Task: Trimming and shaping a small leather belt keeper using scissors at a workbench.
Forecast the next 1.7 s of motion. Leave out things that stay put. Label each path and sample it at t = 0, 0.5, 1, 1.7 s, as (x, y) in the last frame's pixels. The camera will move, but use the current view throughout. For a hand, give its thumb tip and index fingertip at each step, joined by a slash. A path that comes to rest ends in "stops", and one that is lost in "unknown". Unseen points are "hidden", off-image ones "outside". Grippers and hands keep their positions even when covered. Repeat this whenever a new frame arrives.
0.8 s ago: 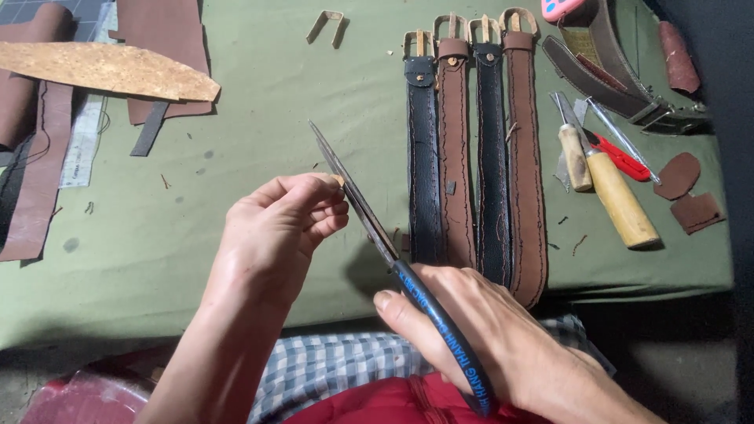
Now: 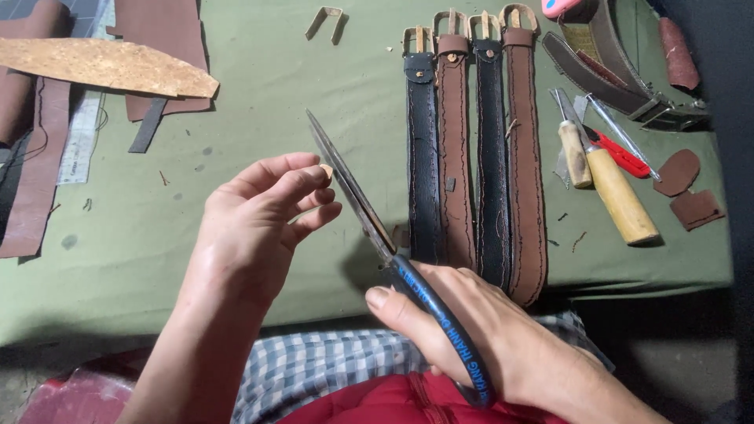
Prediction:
small tan leather piece: (326, 172) (332, 171) (333, 173) (307, 157)
left hand: (321, 170)/(317, 163) (324, 170)/(312, 169) (328, 171)/(317, 170) (292, 172)/(299, 153)

